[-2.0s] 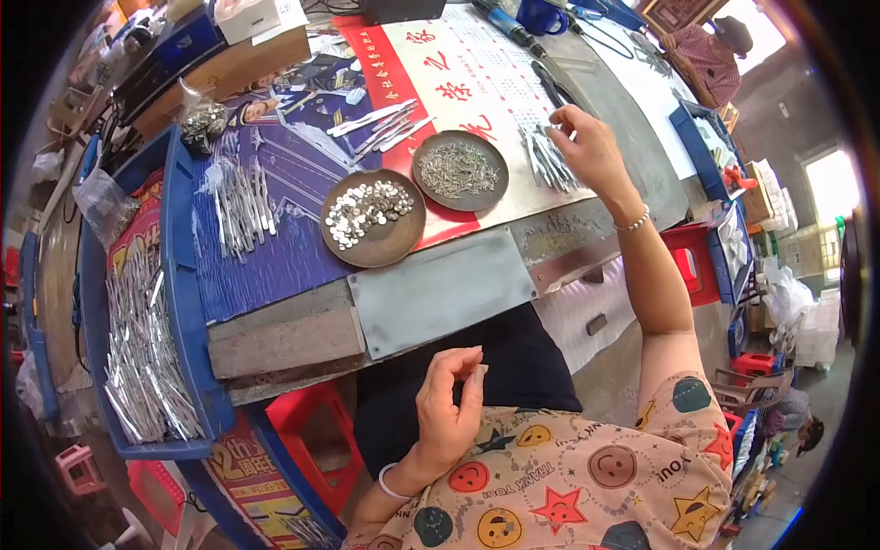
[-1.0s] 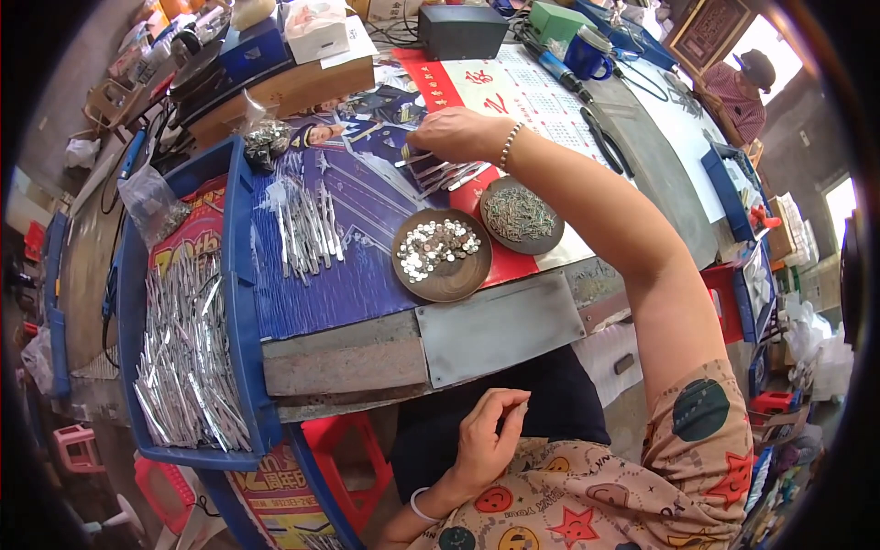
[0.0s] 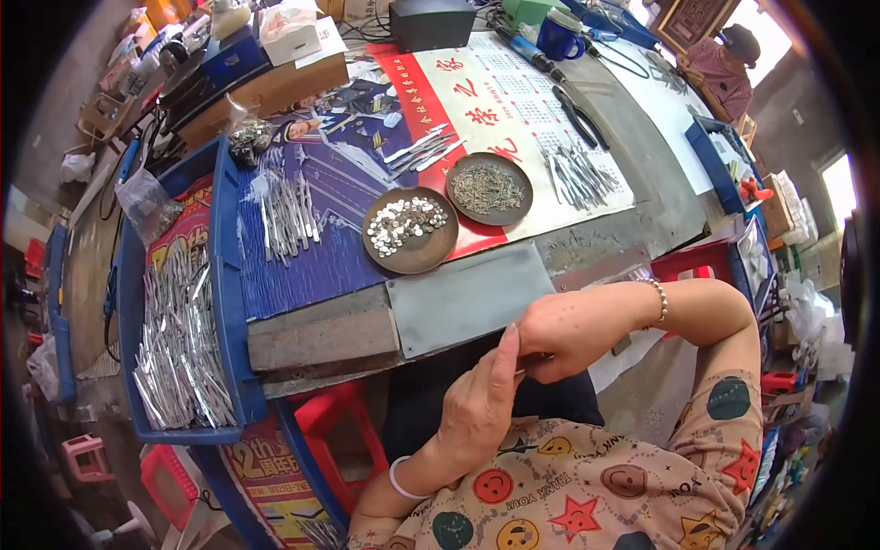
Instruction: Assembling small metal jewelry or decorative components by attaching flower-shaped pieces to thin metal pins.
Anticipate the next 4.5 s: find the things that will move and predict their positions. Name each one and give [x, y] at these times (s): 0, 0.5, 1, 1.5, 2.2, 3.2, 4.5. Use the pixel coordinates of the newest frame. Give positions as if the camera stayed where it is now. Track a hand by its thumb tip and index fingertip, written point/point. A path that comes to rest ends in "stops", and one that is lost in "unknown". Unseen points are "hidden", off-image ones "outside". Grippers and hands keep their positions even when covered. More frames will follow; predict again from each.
flat silver metal strip: [518, 373] [474, 362] [497, 356] [487, 363] [486, 357] [496, 370] [469, 385]
thin silver metal strip: [525, 368] [474, 359] [497, 354] [487, 356] [485, 351] [496, 366] [468, 381]
left hand: [517, 373]/[513, 335] [476, 380]/[484, 362] [492, 371]/[508, 360] [479, 363]/[494, 361] [471, 359]/[484, 367] [493, 380]/[494, 385] [473, 391]/[484, 381]
right hand: [540, 376]/[533, 363] [502, 199]/[497, 182] [489, 177]/[493, 173] [511, 218]/[500, 211] [502, 351]/[498, 343] [503, 371]/[507, 361] [502, 394]/[499, 389]

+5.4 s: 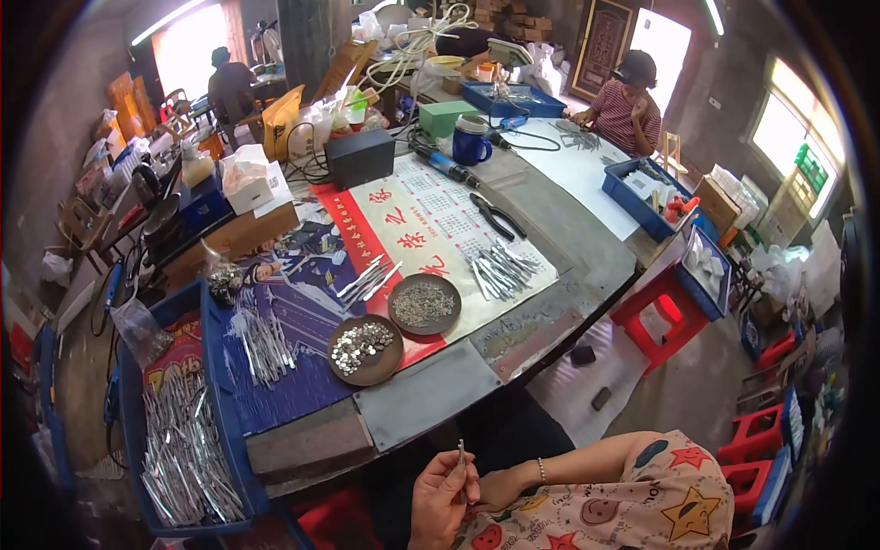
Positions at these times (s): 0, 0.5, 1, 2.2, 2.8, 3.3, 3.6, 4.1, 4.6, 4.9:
flat silver metal strip: [461, 458] [462, 451] [459, 449] [404, 453] [426, 448] [421, 453] [420, 453] [426, 454] [427, 450] [420, 451]
thin silver metal strip: [461, 455] [462, 448] [459, 446] [403, 450] [425, 444] [421, 449] [420, 450] [426, 451] [428, 446] [420, 448]
left hand: [461, 465]/[470, 458] [461, 460]/[469, 451] [457, 460]/[465, 450] [401, 467]/[407, 450] [420, 458]/[432, 447] [417, 464]/[427, 453] [417, 468]/[425, 456] [423, 468]/[433, 457] [427, 463]/[434, 453] [424, 460]/[426, 451]
right hand: [472, 517]/[472, 504] [474, 517]/[474, 503] [472, 518]/[468, 500] [478, 523]/[475, 500] [481, 524]/[477, 502] [455, 438]/[459, 428] [412, 360]/[395, 347] [397, 352]/[398, 350] [397, 362]/[394, 360] [397, 382]/[394, 377]

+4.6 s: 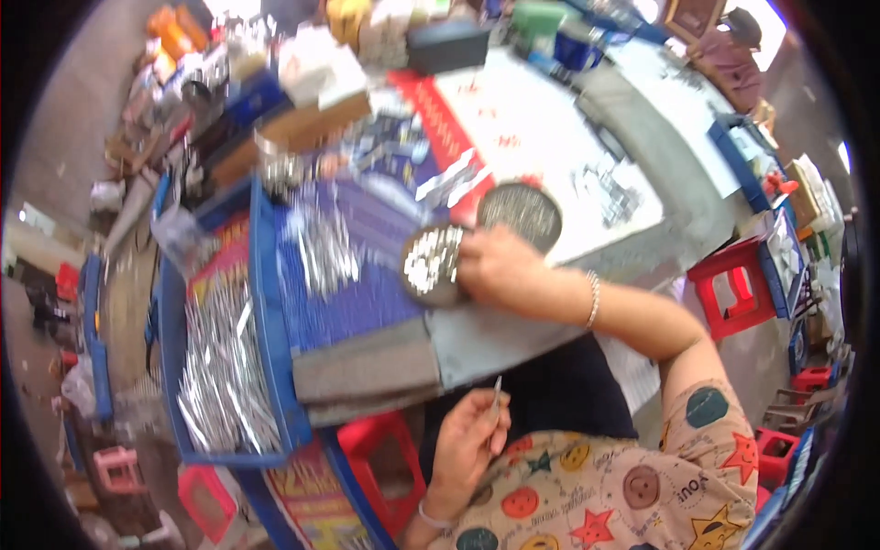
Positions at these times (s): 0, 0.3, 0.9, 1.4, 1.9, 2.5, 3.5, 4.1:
flat silver metal strip: [496, 395] [489, 396] [506, 381] [531, 378] [522, 380] [519, 390] [549, 388] [543, 398]
thin silver metal strip: [498, 390] [490, 392] [506, 377] [531, 374] [523, 377] [519, 387] [551, 385] [544, 394]
left hand: [493, 410]/[502, 399] [491, 406]/[496, 396] [507, 398]/[509, 385] [529, 395]/[529, 374] [522, 393]/[523, 379] [526, 403]/[520, 392] [545, 415]/[544, 401] [537, 419]/[537, 401]
right hand: [478, 285]/[475, 281] [475, 309]/[473, 302] [541, 374]/[540, 371] [540, 394]/[544, 388] [528, 395]/[537, 388] [530, 397]/[528, 393] [542, 397]/[554, 399] [532, 415]/[543, 411]

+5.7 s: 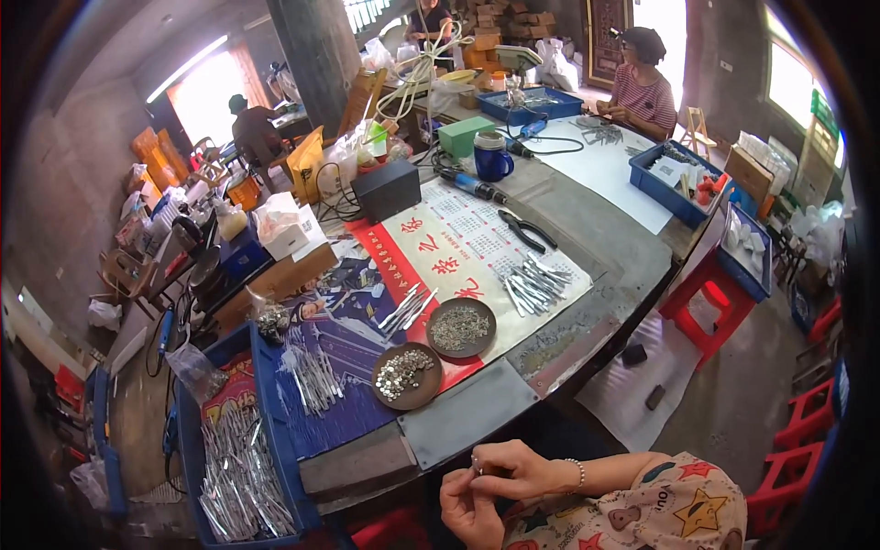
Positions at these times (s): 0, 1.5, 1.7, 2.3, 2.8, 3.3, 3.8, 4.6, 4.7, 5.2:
flat silver metal strip: [478, 467] [486, 456] [489, 449] [494, 446] [498, 443] [517, 453] [450, 430] hidden hidden hidden
thin silver metal strip: [478, 466] [486, 454] [488, 452] [493, 446] [497, 440] [518, 449] [450, 430] hidden hidden hidden
left hand: [486, 478]/[475, 473] [491, 474]/[481, 467] [495, 471]/[485, 463] [514, 466]/[517, 459] [501, 458]/[494, 447] [508, 460]/[519, 453] [446, 430]/[456, 422] [346, 332]/[342, 328] [374, 316]/[371, 314] [499, 290]/[493, 276]
right hand: [474, 477]/[486, 472] [480, 469]/[495, 463] [487, 450]/[497, 454] [510, 452]/[511, 456] [503, 448]/[511, 455] [512, 420]/[532, 441] [519, 406]/[517, 422] [512, 416]/[518, 410] [512, 416]/[518, 410] [503, 418]/[512, 411]

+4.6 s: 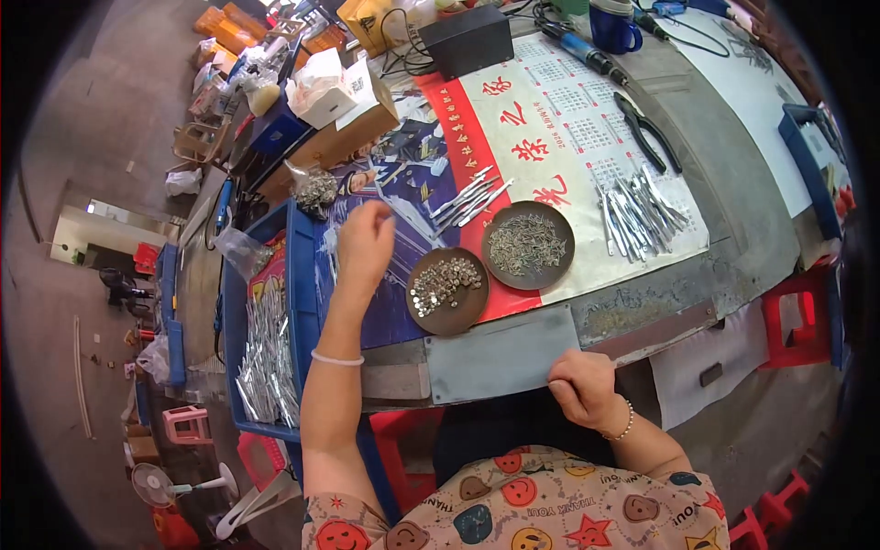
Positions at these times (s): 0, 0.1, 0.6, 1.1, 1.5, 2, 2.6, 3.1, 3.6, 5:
flat silver metal strip: hidden hidden [601, 218] [596, 216] [593, 254] [482, 390] [476, 433] [463, 428] [477, 447] [515, 432]
thin silver metal strip: hidden hidden hidden hidden hidden hidden hidden hidden [488, 344] [515, 431]
left hand: [389, 220]/[386, 213] [425, 203]/[424, 199] [592, 204]/[589, 181] [585, 202]/[571, 169] [583, 245]/[586, 199] [489, 397]/[478, 361] [473, 428]/[475, 404] [466, 419]/[471, 402] [475, 443]/[482, 434] [508, 443]/[511, 429]
right hand: [547, 383]/[556, 380] [548, 384]/[557, 381] [536, 383]/[549, 379] [531, 377]/[545, 375] [562, 351]/[556, 346] [515, 406]/[498, 410] [493, 174]/[489, 169] [489, 173]/[488, 162] [519, 363]/[502, 342] [523, 427]/[524, 418]

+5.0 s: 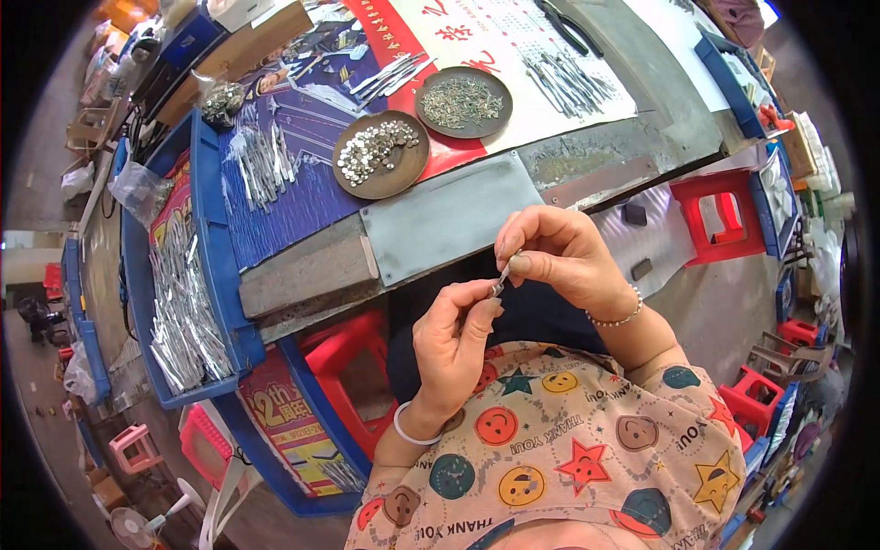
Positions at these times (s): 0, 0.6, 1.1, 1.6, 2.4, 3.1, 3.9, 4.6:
flat silver metal strip: [495, 290] [485, 296] hidden hidden hidden [509, 314] [501, 298] [475, 283]
thin silver metal strip: [505, 272] [493, 291] hidden hidden hidden hidden [505, 284] [476, 272]
left hand: [491, 303]/[489, 287] [479, 301]/[477, 292] [499, 301]/[494, 292] [491, 308]/[513, 320] [502, 328]/[517, 325] [507, 315]/[513, 312] [496, 311]/[502, 295] [478, 296]/[472, 277]
right hand: [514, 264]/[511, 254] [504, 292]/[500, 287] [506, 297]/[527, 293] [508, 334]/[527, 314] [506, 319]/[524, 302] [507, 300]/[527, 308] [509, 262]/[515, 285] [480, 301]/[483, 279]

